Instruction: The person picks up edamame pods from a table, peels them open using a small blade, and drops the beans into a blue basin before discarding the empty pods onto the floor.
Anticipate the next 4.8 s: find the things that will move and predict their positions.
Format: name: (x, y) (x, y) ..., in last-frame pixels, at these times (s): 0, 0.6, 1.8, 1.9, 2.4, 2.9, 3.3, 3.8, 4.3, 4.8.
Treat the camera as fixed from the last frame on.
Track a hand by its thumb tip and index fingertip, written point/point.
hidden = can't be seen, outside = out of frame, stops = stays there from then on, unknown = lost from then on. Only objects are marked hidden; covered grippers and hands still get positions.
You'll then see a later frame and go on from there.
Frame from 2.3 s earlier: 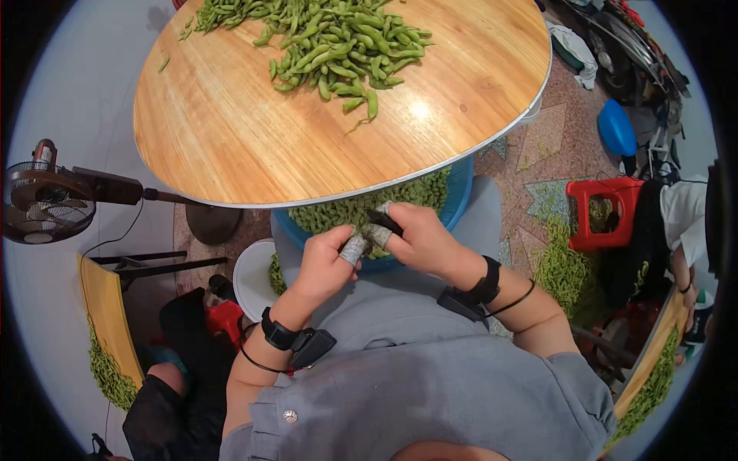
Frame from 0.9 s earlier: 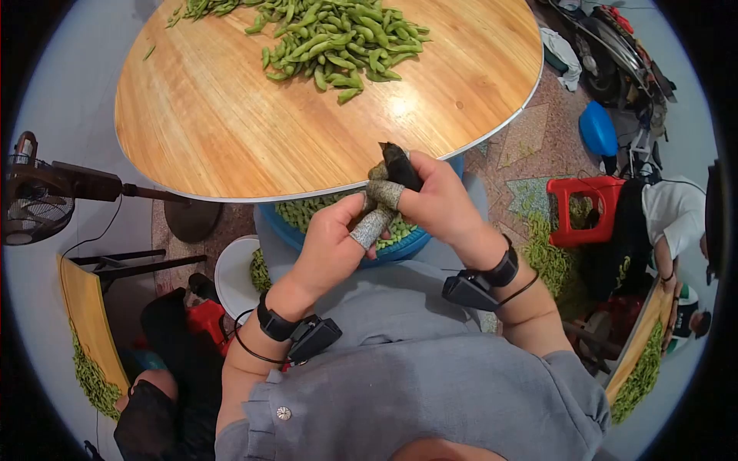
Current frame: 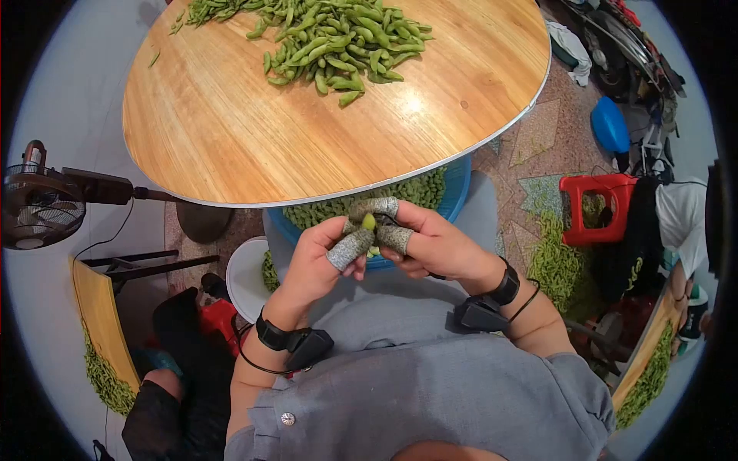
small black blade: (386, 221) (394, 231) (381, 223) (385, 226) (383, 228) (388, 201) (385, 215) (384, 176) (358, 138) (364, 206)
green edamame pod: (368, 222) (361, 211) (358, 215) (357, 218) (364, 236) (365, 231) (365, 230) (267, 255) hidden hidden
green edamame pod: (349, 98) (349, 98) (349, 98) (349, 98) (349, 98) (349, 98) (349, 98) (349, 98) (346, 145) (336, 208)
left hand: (363, 236)/(368, 240) (359, 233)/(365, 231) (351, 233)/(346, 228) (351, 234)/(358, 237) (348, 261)/(361, 256) (348, 249)/(358, 246) (358, 241)/(366, 245) (269, 265)/(270, 262) (269, 260)/(270, 249) (327, 222)/(341, 226)
right hand: (389, 240)/(360, 221) (395, 249)/(373, 230) (387, 237)/(362, 221) (392, 239)/(367, 225) (382, 246)/(383, 223) (396, 215)/(397, 195) (374, 235)/(380, 224) (375, 190)/(377, 174) (353, 152)/(355, 142) (362, 224)/(347, 202)

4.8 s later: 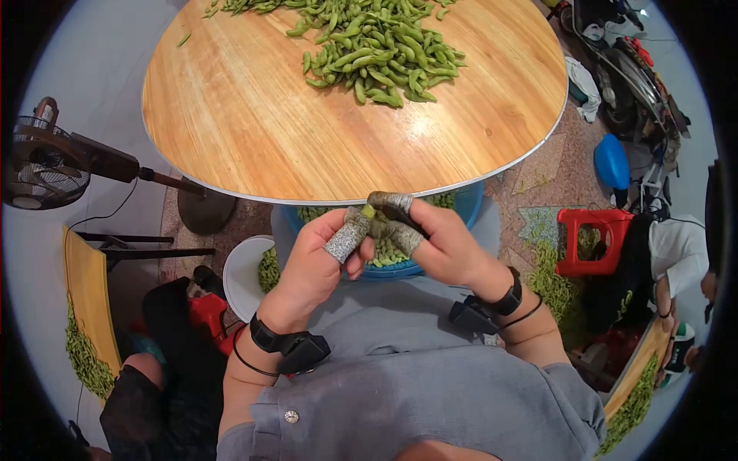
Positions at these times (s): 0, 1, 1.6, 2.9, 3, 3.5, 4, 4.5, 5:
small black blade: (398, 214) (401, 225) (419, 218) (400, 227) (403, 222) (423, 110) (415, 99) (426, 121) (418, 175)
green edamame pod: (368, 213) (372, 223) (389, 229) (389, 243) (392, 239) (333, 224) (268, 242) hidden hidden
green edamame pod: hidden hidden hidden hidden hidden hidden (380, 109) (391, 150) (393, 182)
left hand: (361, 225)/(374, 230) (355, 228)/(372, 231) (372, 224)/(387, 243) (378, 239)/(386, 245) (380, 237)/(387, 239) (330, 236)/(338, 236) (274, 254)/(272, 240) (376, 169)/(382, 150) (393, 204)/(394, 197)
right hand: (394, 231)/(381, 208) (401, 237)/(384, 234) (401, 228)/(396, 218) (396, 243)/(401, 226) (397, 238)/(407, 227) (412, 120)/(421, 111) (407, 114)/(405, 104) (409, 137)/(403, 132) (408, 191)/(395, 171)

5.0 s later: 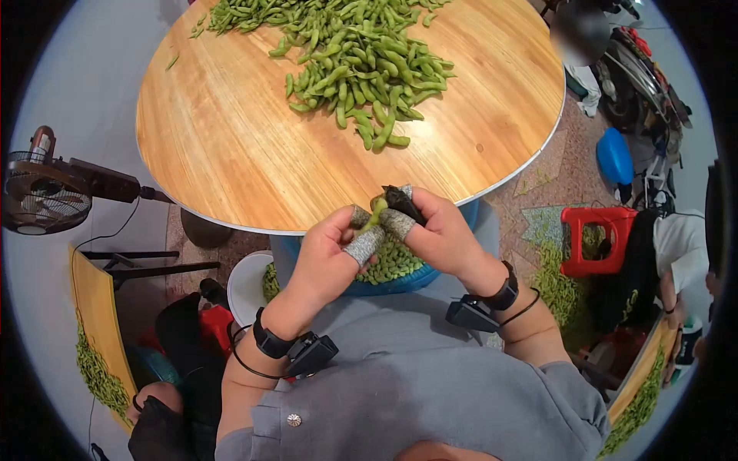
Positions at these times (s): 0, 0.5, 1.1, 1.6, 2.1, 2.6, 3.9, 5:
small black blade: (401, 204) (398, 234) (392, 247) (396, 250) (411, 234) (408, 246) (393, 269) (401, 251)
green edamame pod: (376, 213) (372, 227) (373, 246) (373, 247) (381, 254) (378, 265) (372, 264) (384, 269)
left hand: (377, 236)/(378, 227) (366, 250)/(374, 247) (370, 263)/(378, 255) (370, 263)/(370, 260) (372, 275)/(384, 270) (358, 254)/(365, 256) (364, 277)/(364, 271) (371, 287)/(382, 285)
right hand: (391, 222)/(379, 200) (403, 255)/(380, 225) (397, 267)/(373, 251) (404, 266)/(382, 254) (395, 245)/(394, 240) (394, 258)/(393, 260) (395, 287)/(372, 267) (389, 268)/(394, 253)

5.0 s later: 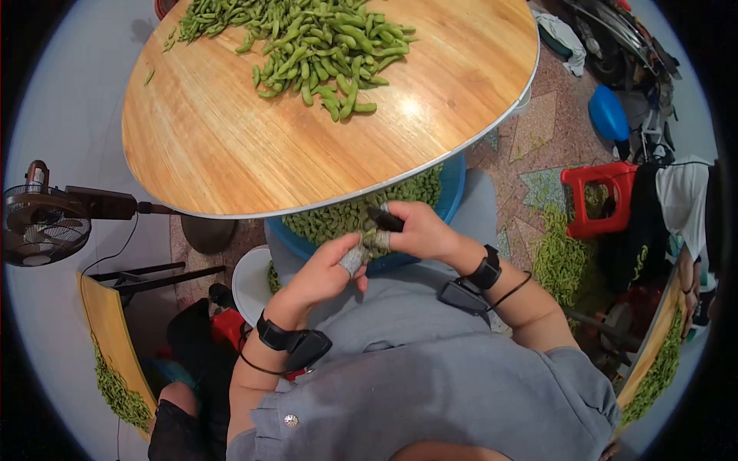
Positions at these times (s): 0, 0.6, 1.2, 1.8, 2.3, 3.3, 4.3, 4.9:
small black blade: (385, 219) (370, 156) (365, 104) (379, 158) (377, 203) (365, 219) (381, 224) (374, 140)
green edamame pod: (369, 240) (261, 273) hidden hidden hidden hidden hidden hidden
green edamame pod: (364, 108) (364, 108) (357, 105) (362, 188) (354, 192) (348, 212) (316, 239) hidden
green edamame pod: hidden hidden (356, 103) (356, 103) (356, 103) (356, 103) (356, 103) (343, 145)
left hand: (358, 260)/(369, 257) (257, 286)/(246, 264) (330, 215)/(330, 201) (337, 202)/(360, 191) (341, 218)/(347, 212) (338, 230)/(330, 230) (306, 257)/(310, 236) (271, 278)/(274, 257)
right hand: (374, 238)/(379, 223) (366, 168)/(364, 153) (369, 112)/(364, 95) (361, 184)/(352, 175) (381, 226)/(361, 206) (369, 238)/(348, 217) (382, 229)/(383, 214) (372, 155)/(371, 140)

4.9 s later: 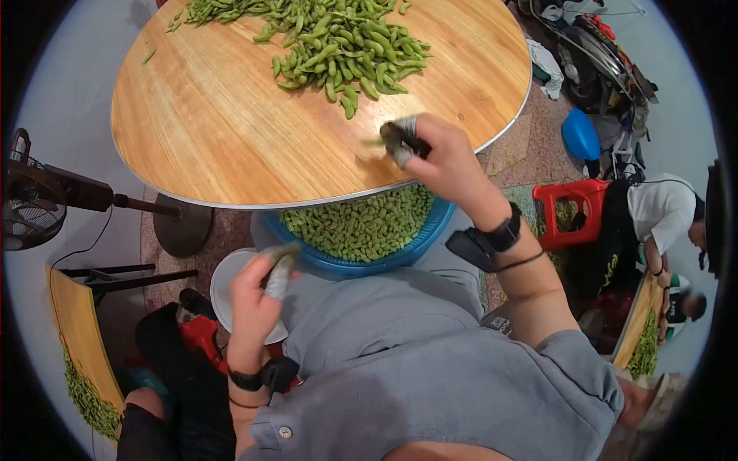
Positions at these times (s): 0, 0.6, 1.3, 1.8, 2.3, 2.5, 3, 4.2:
small black blade: (406, 139) (392, 217) (387, 217) (389, 224) (406, 209) (396, 217) (393, 226) (391, 170)
green edamame pod: (374, 142) (365, 203) (366, 212) (367, 218) (381, 227) (376, 230) (370, 241) (343, 220)
left hand: (286, 273)/(289, 251) (361, 221)/(367, 217) (362, 236)/(356, 230) (355, 236)/(352, 235) (370, 248)/(373, 246) (367, 260)/(371, 255) (348, 252)/(356, 250) (331, 235)/(333, 245)
right hand: (403, 153)/(402, 139) (398, 239)/(374, 209) (393, 237)/(364, 216) (394, 241)/(372, 228) (390, 229)/(389, 213) (385, 243)/(392, 221) (391, 235)/(389, 221) (388, 181)/(379, 160)

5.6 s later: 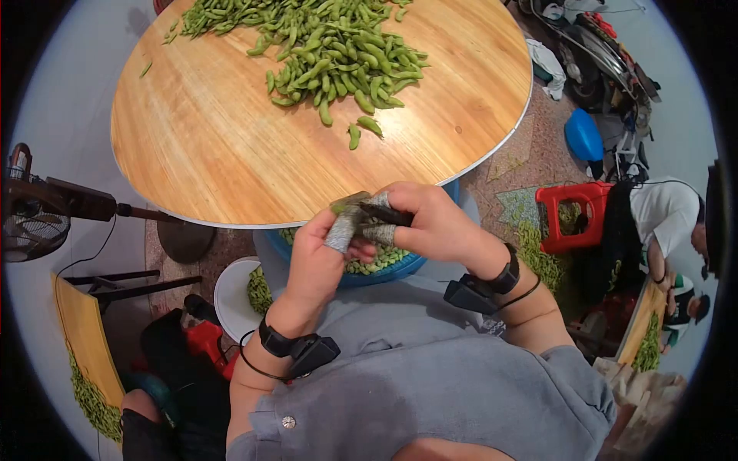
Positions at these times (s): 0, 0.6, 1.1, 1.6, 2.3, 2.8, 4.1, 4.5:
small black blade: (386, 214) (376, 133) (384, 134) (411, 206) (396, 239) (391, 247) (362, 244) (376, 238)
green edamame pod: (370, 126) (365, 141) (373, 143) (377, 230) (374, 231) (376, 247) (347, 244) (366, 251)
left hand: (354, 220)/(367, 210) (268, 313)/(261, 297) (374, 255)/(378, 241) (379, 240)/(390, 239) (366, 247)/(373, 254) (370, 262)/(370, 270) (332, 258)/(328, 250) (354, 266)/(357, 276)
right hand: (379, 226)/(371, 208) (376, 148)/(384, 143) (384, 150)/(393, 138) (404, 224)/(392, 209) (408, 263)/(382, 245) (401, 266)/(370, 246) (369, 262)/(356, 253) (365, 253)/(364, 256)

